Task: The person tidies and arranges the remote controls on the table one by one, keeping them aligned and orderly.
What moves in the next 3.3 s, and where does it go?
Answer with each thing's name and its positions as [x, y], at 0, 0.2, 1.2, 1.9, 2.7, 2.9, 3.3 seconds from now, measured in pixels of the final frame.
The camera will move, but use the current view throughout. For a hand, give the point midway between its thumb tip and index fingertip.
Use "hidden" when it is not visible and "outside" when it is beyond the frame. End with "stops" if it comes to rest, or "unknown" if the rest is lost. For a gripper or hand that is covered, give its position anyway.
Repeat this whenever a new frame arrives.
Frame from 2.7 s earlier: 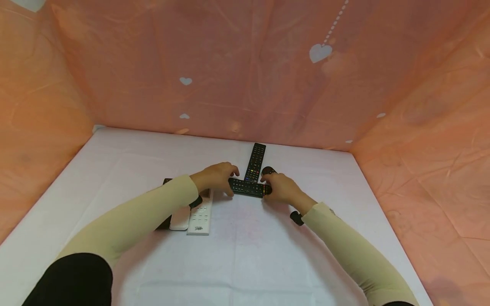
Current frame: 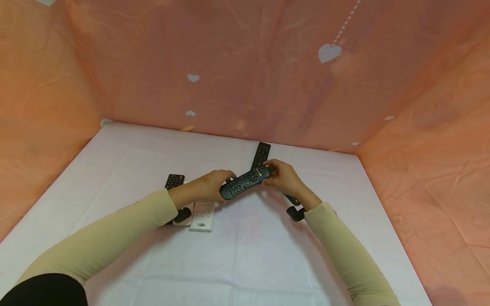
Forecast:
black rounded remote with colored buttons: [245, 183] [244, 184] [234, 199] [225, 202] [223, 204] [224, 204] [223, 216]
left hand: [228, 192] [228, 193] [224, 214] [219, 221] [219, 220] [222, 216] [234, 198]
right hand: [261, 174] [259, 174] [244, 179] [228, 181] [223, 183] [224, 182] [244, 175]

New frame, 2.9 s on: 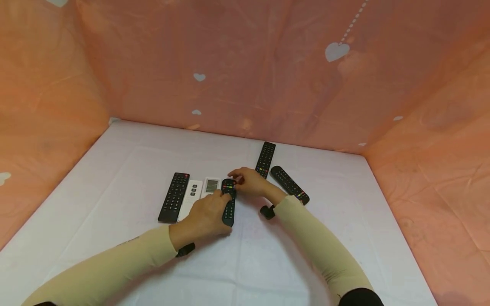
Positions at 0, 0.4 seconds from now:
black rounded remote with colored buttons: [229, 203] [228, 215]
left hand: [227, 215] [239, 197]
right hand: [229, 181] [249, 175]

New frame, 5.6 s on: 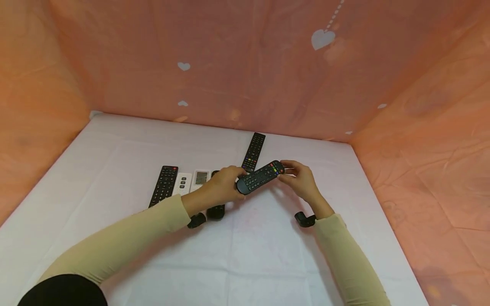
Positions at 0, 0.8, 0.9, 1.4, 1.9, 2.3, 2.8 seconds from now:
black rounded remote with colored buttons: [260, 177] [247, 184] [246, 186] [239, 189] [234, 192] [234, 193] [233, 199]
left hand: [244, 187] [233, 200] [233, 203] [232, 206] [230, 207] [230, 207] [241, 182]
right hand: [277, 170] [259, 170] [256, 170] [245, 170] [237, 173] [234, 174] [248, 164]

